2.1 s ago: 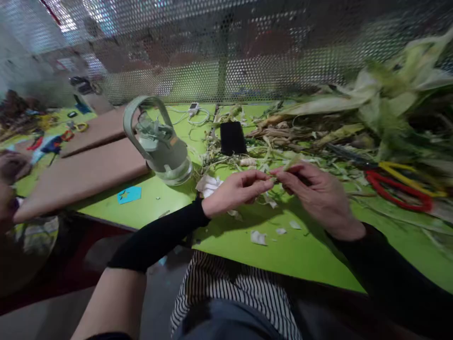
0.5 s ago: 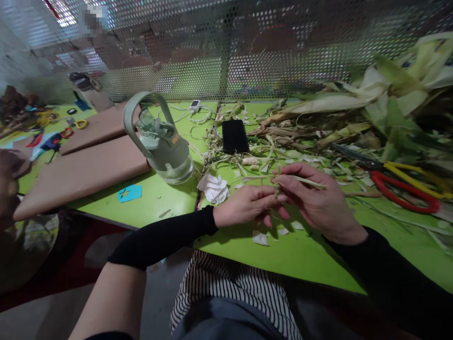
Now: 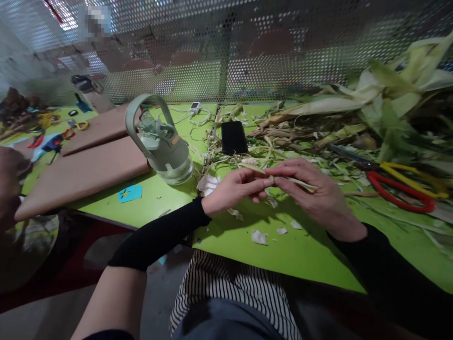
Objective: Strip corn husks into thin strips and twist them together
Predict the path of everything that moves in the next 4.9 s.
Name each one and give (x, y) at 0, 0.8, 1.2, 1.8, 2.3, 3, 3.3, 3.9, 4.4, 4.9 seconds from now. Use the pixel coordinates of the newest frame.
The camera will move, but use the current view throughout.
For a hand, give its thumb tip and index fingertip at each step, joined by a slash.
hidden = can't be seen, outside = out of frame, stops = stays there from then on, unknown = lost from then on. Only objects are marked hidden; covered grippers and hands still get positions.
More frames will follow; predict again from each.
thin pale corn husk strip: (277, 178) (263, 173) (258, 180) (263, 170) (267, 174) (272, 175) (272, 176) (271, 170) (266, 170) (270, 173)
left hand: (278, 179)/(274, 182) (272, 175)/(267, 170) (273, 174)/(259, 170) (272, 174)/(262, 169) (276, 178)/(263, 182) (275, 174)/(275, 181) (273, 171)/(273, 181) (271, 176)/(273, 177) (272, 175)/(263, 175) (270, 176)/(267, 178)
right hand: (272, 177)/(264, 173) (284, 170)/(280, 168) (264, 189)/(258, 176) (274, 182)/(266, 178) (274, 178)/(272, 177) (276, 173)/(276, 172) (278, 174)/(271, 175) (276, 176)/(277, 176) (284, 170)/(284, 171) (284, 173)/(284, 172)

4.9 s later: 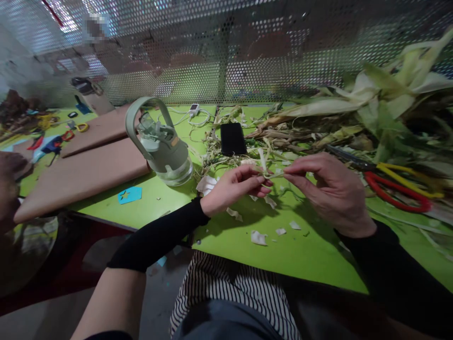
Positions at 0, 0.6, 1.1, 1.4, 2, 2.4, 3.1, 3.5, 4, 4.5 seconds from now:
left hand: (269, 177)/(266, 179) (273, 182)/(267, 186) (275, 179)/(268, 186) (276, 180)/(270, 186) (272, 175)/(275, 181) (272, 176)/(272, 185) (266, 177)/(276, 172) (270, 176)/(275, 177) (266, 167)/(256, 171) (269, 172)/(259, 170)
right hand: (282, 173)/(282, 173) (275, 177)/(274, 178) (276, 182)/(266, 181) (273, 180)/(270, 181) (274, 180)/(267, 181) (268, 182)/(264, 184) (263, 178)/(267, 171) (264, 179)/(269, 169) (268, 177)/(264, 168) (269, 181)/(260, 176)

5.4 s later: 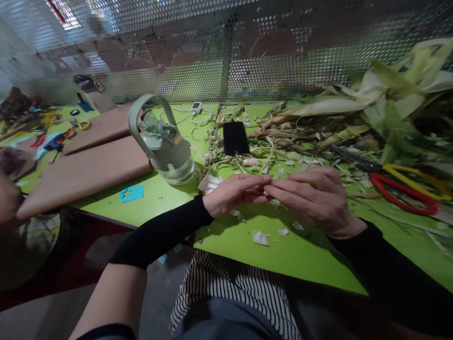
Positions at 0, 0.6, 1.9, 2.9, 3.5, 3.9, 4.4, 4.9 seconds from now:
thin pale corn husk strip: (270, 184) (270, 195) (266, 184) (270, 180) (272, 180) (274, 178) (273, 181) (274, 176)
left hand: (270, 178)/(271, 185) (270, 190)/(274, 197) (266, 179)/(271, 176) (273, 178)/(263, 178) (279, 181)/(264, 179) (273, 186)/(265, 179) (277, 174)/(260, 170) (273, 168)/(255, 168)
right hand: (276, 191)/(258, 192) (278, 203)/(262, 213) (271, 187)/(261, 189) (271, 178)/(274, 182) (273, 183)/(273, 188) (274, 178)/(277, 181) (274, 182)/(275, 181) (277, 177)/(280, 164)

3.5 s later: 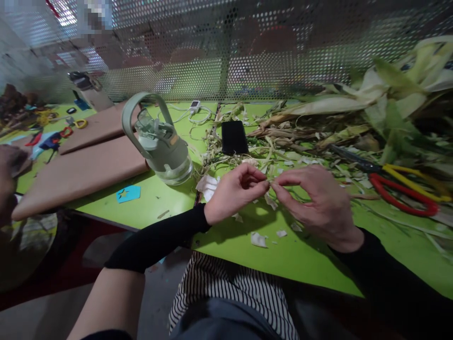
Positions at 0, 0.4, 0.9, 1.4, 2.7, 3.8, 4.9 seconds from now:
thin pale corn husk strip: (271, 181) (273, 179) (271, 182) (273, 177) (281, 185) (274, 181) (272, 184)
left hand: (278, 183)/(262, 179) (271, 187)/(264, 180) (276, 176)/(259, 171) (272, 170)/(254, 168) (282, 182)/(268, 177) (284, 193)/(265, 184) (281, 187)/(266, 185)
right hand: (272, 184)/(272, 189) (272, 179)/(276, 182) (272, 183)/(274, 182) (276, 178)/(279, 164) (279, 190)/(278, 183) (272, 181)/(275, 188) (271, 189)/(266, 190)

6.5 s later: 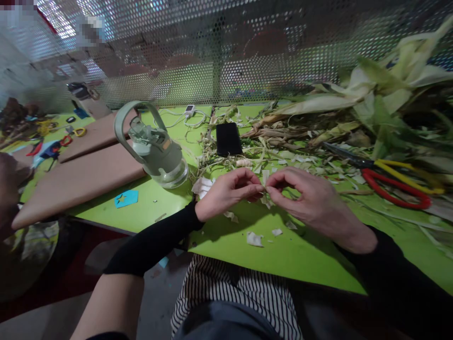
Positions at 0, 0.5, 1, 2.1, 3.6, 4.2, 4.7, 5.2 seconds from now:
thin pale corn husk strip: (266, 188) (266, 188) (266, 187) (263, 187) (261, 184) (262, 180) (263, 180) (258, 187)
left hand: (270, 186)/(256, 186) (273, 189)/(261, 187) (270, 187)/(261, 184) (264, 179)/(255, 181) (264, 176)/(255, 177) (254, 175)/(247, 176) (263, 178)/(255, 182) (259, 178)/(249, 183)
right hand: (267, 186)/(269, 190) (266, 186)/(269, 190) (269, 182)/(267, 185) (268, 182)/(264, 185) (265, 183)/(267, 189) (269, 177)/(270, 181) (269, 178)/(264, 177) (263, 186)/(259, 190)

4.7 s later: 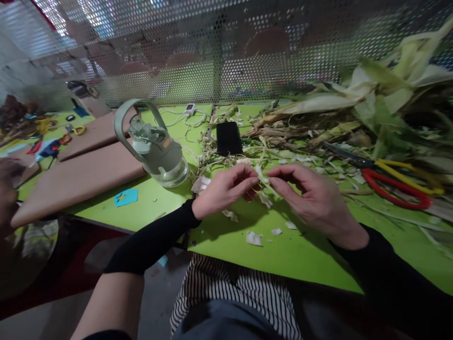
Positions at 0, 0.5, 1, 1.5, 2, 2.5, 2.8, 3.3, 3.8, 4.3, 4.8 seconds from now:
thin pale corn husk strip: (263, 179) (258, 186) (260, 183) (268, 187) (275, 197) (264, 181) (277, 196) (269, 185) (272, 183) stops
left hand: (263, 178)/(255, 182) (259, 178)/(249, 183) (266, 175)/(250, 181) (267, 184)/(257, 187) (277, 190)/(266, 198) (271, 180)/(260, 188) (271, 176)/(257, 190) (277, 189)/(258, 198) (273, 182)/(258, 199) (273, 192)/(256, 204) (272, 206)/(256, 215)
right hand: (269, 177)/(264, 176) (263, 185)/(259, 190) (261, 188)/(263, 200) (266, 170)/(277, 193) (266, 173)/(286, 194) (262, 179)/(277, 199) (271, 175)/(289, 200) (267, 179)/(283, 200) (269, 186)/(280, 205) (262, 177)/(284, 197) (262, 175)/(284, 197)

